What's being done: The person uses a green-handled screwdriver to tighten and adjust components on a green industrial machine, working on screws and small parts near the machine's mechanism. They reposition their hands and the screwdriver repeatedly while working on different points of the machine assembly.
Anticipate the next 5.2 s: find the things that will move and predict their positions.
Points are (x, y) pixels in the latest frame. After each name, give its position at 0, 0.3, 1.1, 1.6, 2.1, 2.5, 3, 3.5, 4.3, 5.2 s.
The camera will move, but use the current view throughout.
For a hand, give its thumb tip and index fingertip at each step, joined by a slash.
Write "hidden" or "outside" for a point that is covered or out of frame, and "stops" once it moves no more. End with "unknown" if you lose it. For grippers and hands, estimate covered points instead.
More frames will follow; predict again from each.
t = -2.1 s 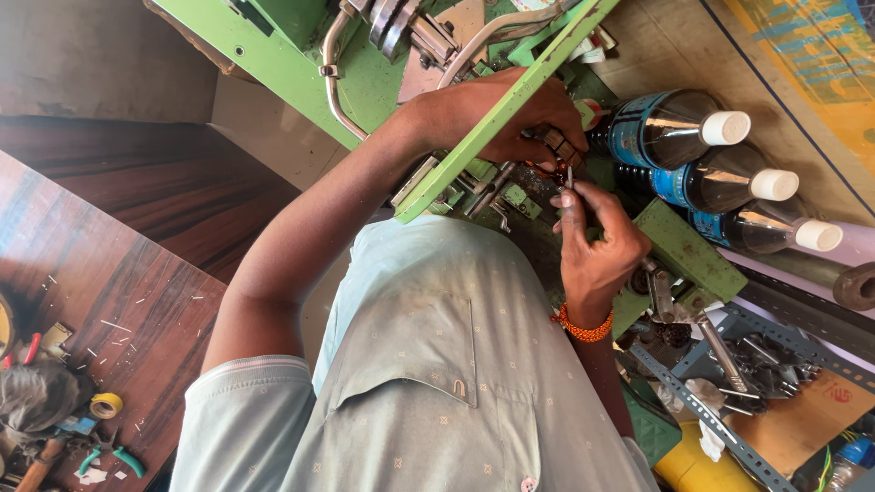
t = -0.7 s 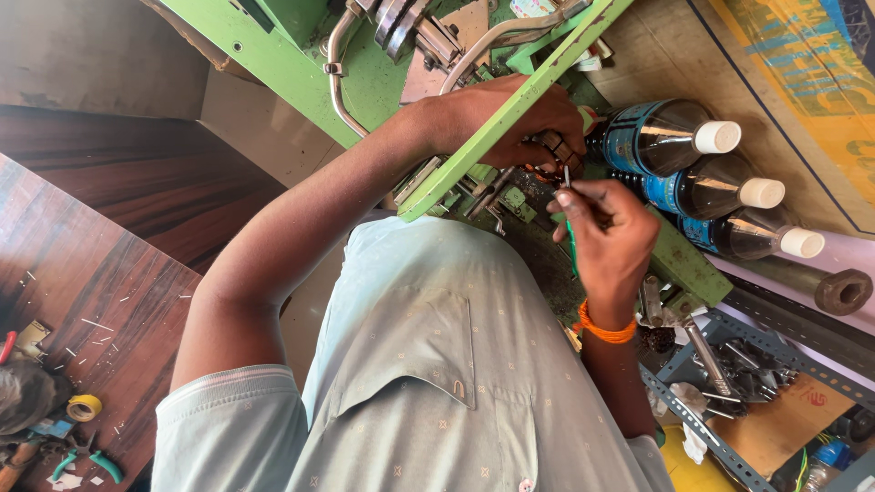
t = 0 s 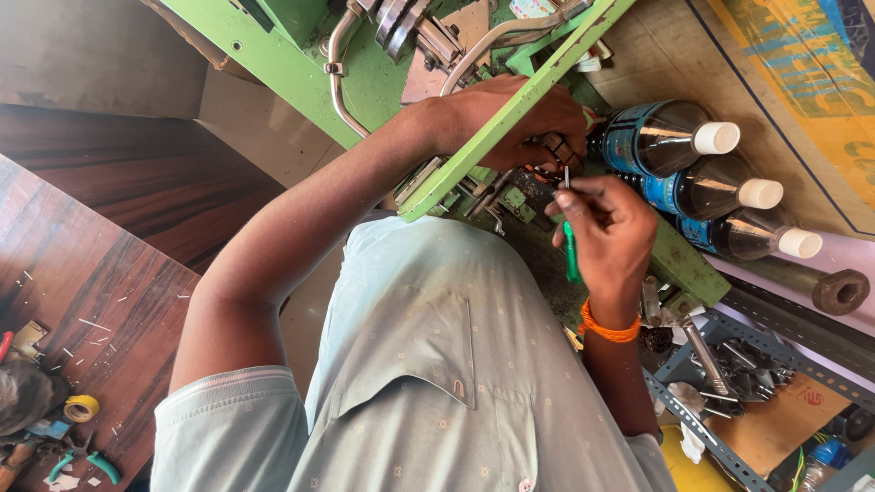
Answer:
green-handled screwdriver: (569, 225) (574, 209) (564, 208) (567, 210) (569, 227) (571, 209) (566, 225) (563, 215) (563, 209) (625, 209)
right hand: (563, 192)/(565, 188) (556, 193)/(563, 181) (558, 191)/(563, 185) (562, 190)/(567, 190) (565, 188)/(559, 190) (562, 191)/(573, 190) (562, 190)/(560, 190) (560, 188)/(562, 190) (551, 189)/(557, 187) (606, 193)/(616, 184)

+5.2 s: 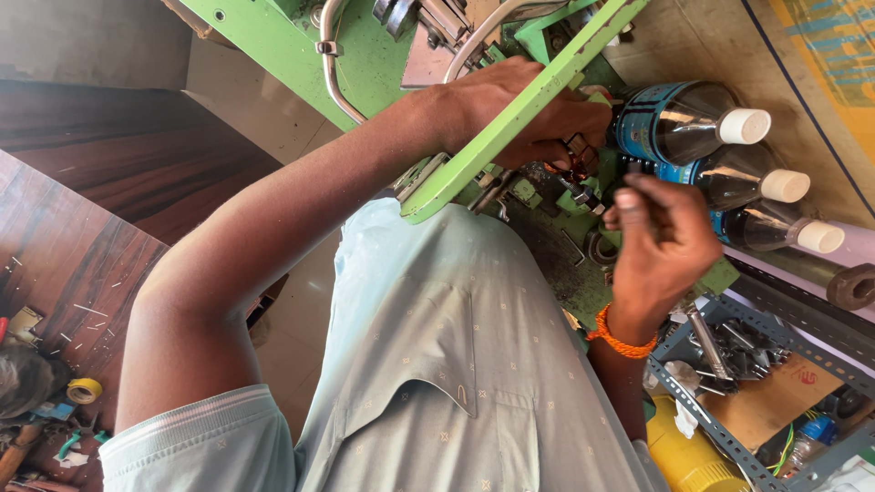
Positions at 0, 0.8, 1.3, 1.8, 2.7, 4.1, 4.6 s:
green-handled screwdriver: (643, 205) (616, 196) (639, 195) (655, 203) (638, 235) (589, 212) (592, 207)
left hand: (570, 166)/(583, 137) (563, 174)/(588, 141) (559, 166)/(576, 143) (574, 168)/(593, 132) (551, 165)/(606, 120) (559, 178)/(595, 138) (560, 176)/(597, 139)
right hand: (622, 187)/(633, 178) (595, 180)/(605, 171) (627, 189)/(627, 179) (674, 178)/(673, 159) (626, 228)/(617, 218) (578, 190)/(590, 179) (581, 190)/(587, 181)

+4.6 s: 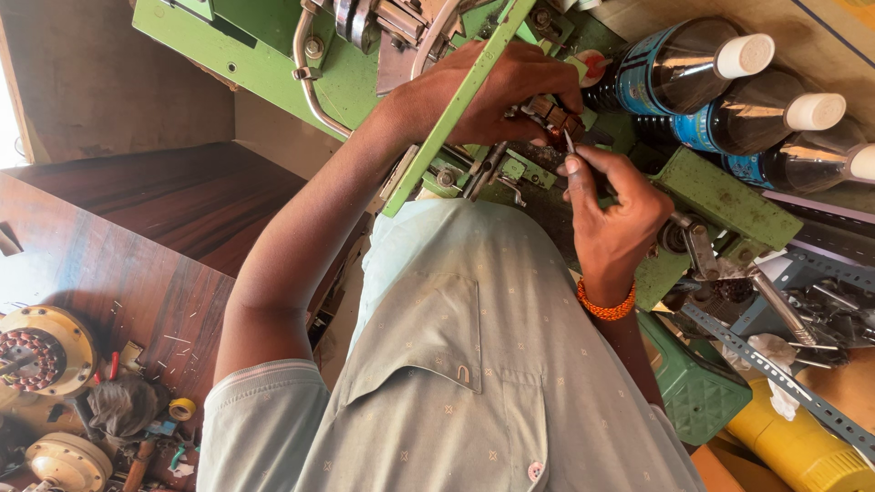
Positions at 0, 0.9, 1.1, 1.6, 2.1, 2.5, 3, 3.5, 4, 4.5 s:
green-handled screwdriver: (588, 174) (601, 169) (598, 174) (598, 177) (589, 179) (578, 174) (587, 177) (605, 159) (599, 160) (579, 141)
right hand: (572, 158)/(578, 149) (585, 153)/(582, 149) (582, 158)/(581, 153) (574, 157)/(582, 143) (567, 158)/(580, 150) (559, 158)/(572, 149) (567, 158)/(579, 149) (586, 153)/(589, 148) (580, 154)/(593, 150) (597, 151)/(605, 151)

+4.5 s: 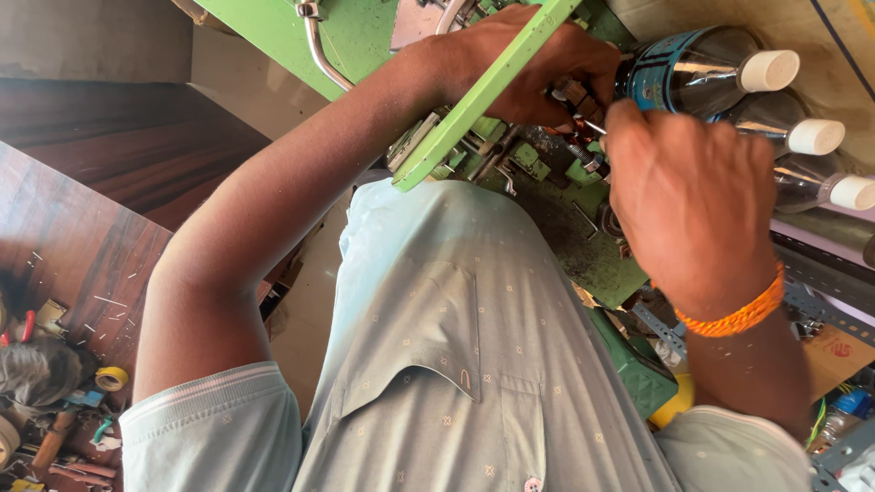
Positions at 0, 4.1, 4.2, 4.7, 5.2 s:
green-handled screwdriver: (608, 134) (598, 273) (607, 262) (608, 251) (630, 219)
copper-wound motor stator: (571, 109) (622, 158) (622, 158) (622, 158) (611, 130)
right hand: (626, 147)/(634, 148) (616, 275)/(608, 241) (614, 266)/(642, 240) (577, 279)/(621, 233) (641, 230)/(653, 189)

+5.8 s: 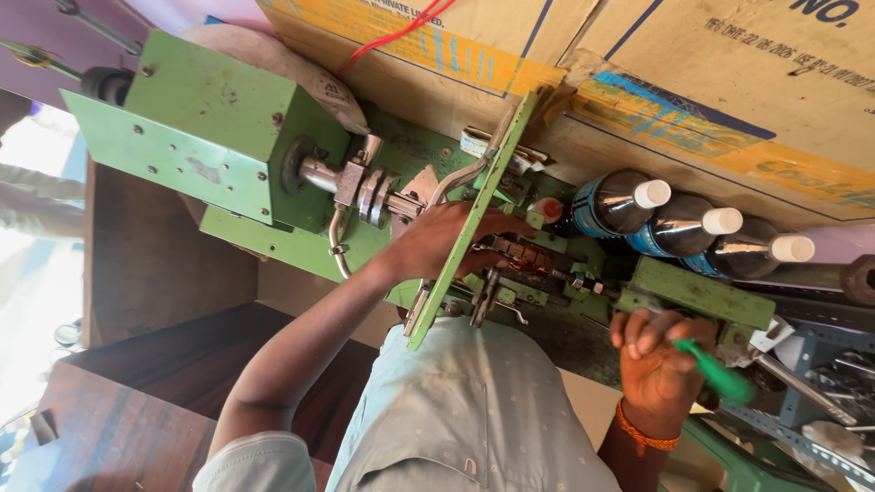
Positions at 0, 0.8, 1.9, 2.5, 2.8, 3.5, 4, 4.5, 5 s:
green-handled screwdriver: (690, 348) (609, 308) (605, 284) (599, 276) (603, 281) (596, 279) (600, 285) (593, 282) (587, 286)
copper-wound motor stator: (517, 256) (502, 253) (485, 244) stops
left hand: (503, 265)/(533, 229) (502, 269)/(526, 230) (500, 271)/(527, 233) (501, 268)/(524, 236) stops
right hand: (689, 365)/(673, 337) (598, 324)/(594, 289) (585, 267)/(586, 267) (595, 261)/(584, 263) (595, 267)/(591, 266) (583, 276)/(583, 269) (589, 281)/(592, 271) (583, 280)/(581, 272) (574, 282)/(573, 275)

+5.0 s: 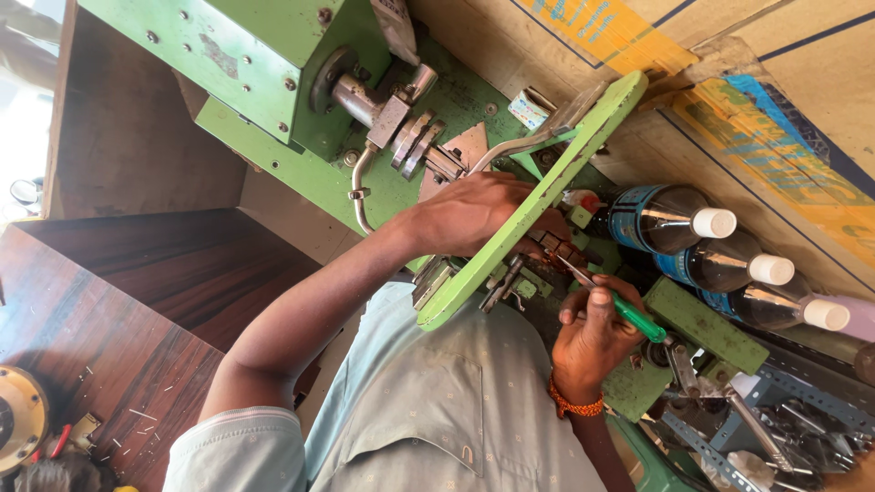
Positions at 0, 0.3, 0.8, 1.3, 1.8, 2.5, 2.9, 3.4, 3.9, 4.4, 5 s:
left hand: (537, 262)/(562, 235) (545, 263)/(569, 234) (542, 261)/(560, 236) (537, 251)/(557, 232) stops
right hand: (602, 292)/(599, 283) (605, 290)/(602, 282) (591, 291)/(592, 280) (594, 288)/(596, 279) (587, 280)/(596, 275) (586, 278)/(605, 278) (573, 278)/(593, 278) (593, 274)/(603, 279) stops

